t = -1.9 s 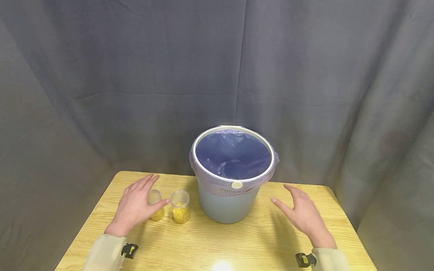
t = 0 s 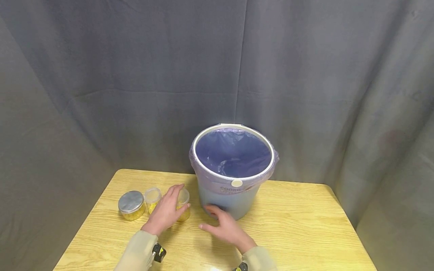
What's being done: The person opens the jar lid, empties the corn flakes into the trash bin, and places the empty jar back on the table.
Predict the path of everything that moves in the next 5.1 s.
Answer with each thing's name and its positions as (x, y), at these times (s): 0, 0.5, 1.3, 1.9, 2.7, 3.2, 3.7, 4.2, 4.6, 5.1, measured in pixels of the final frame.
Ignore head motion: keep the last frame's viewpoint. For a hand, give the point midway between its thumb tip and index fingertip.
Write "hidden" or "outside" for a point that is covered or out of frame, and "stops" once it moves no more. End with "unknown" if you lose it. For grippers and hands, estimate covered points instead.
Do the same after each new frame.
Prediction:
clear plastic jar: (183, 209) (187, 210) (201, 225) (209, 227) (211, 229) (211, 227) (211, 227) (215, 219) stops
clear round plastic lid: (182, 196) (186, 196) (198, 206) (207, 213) (209, 213) (208, 211) (208, 212) (214, 206) stops
left hand: (189, 191) (195, 191) (210, 202) (221, 209) (224, 213) (224, 210) (223, 209) (224, 199) (221, 202) (223, 205)
right hand: (205, 210) (203, 209) (197, 214) (200, 224) (202, 224) (201, 221) (203, 219) (206, 208) (205, 221) (204, 219)

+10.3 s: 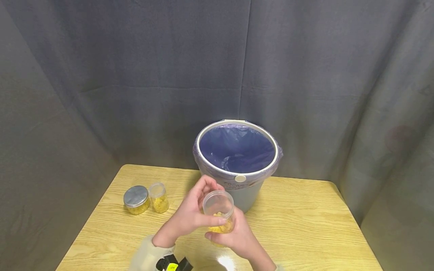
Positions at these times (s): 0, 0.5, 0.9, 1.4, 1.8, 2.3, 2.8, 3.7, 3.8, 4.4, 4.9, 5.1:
clear plastic jar: (220, 219) (221, 219) (221, 219) (220, 220) (219, 220) (219, 220) (219, 220) (220, 220) (220, 220) (225, 216) (234, 210) (240, 206)
clear round plastic lid: (218, 204) (220, 204) (219, 204) (219, 205) (218, 206) (218, 205) (217, 206) (211, 198) (209, 196) stops
left hand: (223, 201) (226, 201) (225, 203) (227, 203) (226, 203) (226, 201) (225, 205) (220, 195) (219, 193) (214, 187) (213, 190) (213, 191)
right hand: (210, 215) (211, 214) (210, 216) (210, 217) (210, 218) (209, 216) (210, 218) (210, 218) (210, 219) (215, 216) (224, 210) (231, 207)

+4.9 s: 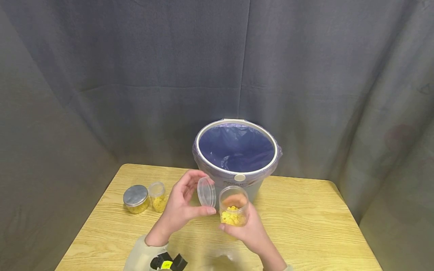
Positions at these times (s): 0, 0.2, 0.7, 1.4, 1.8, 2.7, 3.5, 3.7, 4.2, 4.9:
clear plastic jar: (233, 209) (239, 206) (260, 200) (277, 189) (283, 181) (285, 166) (276, 158) (276, 156) stops
clear round plastic lid: (207, 193) (207, 194) (208, 197) (207, 205) (209, 207) (211, 214) (215, 217) stops
left hand: (212, 189) (212, 191) (212, 193) (210, 201) (212, 204) (214, 210) (216, 212) stops
right hand: (223, 209) (230, 206) (247, 198) (266, 187) (271, 178) (276, 166) (273, 161) (273, 160) stops

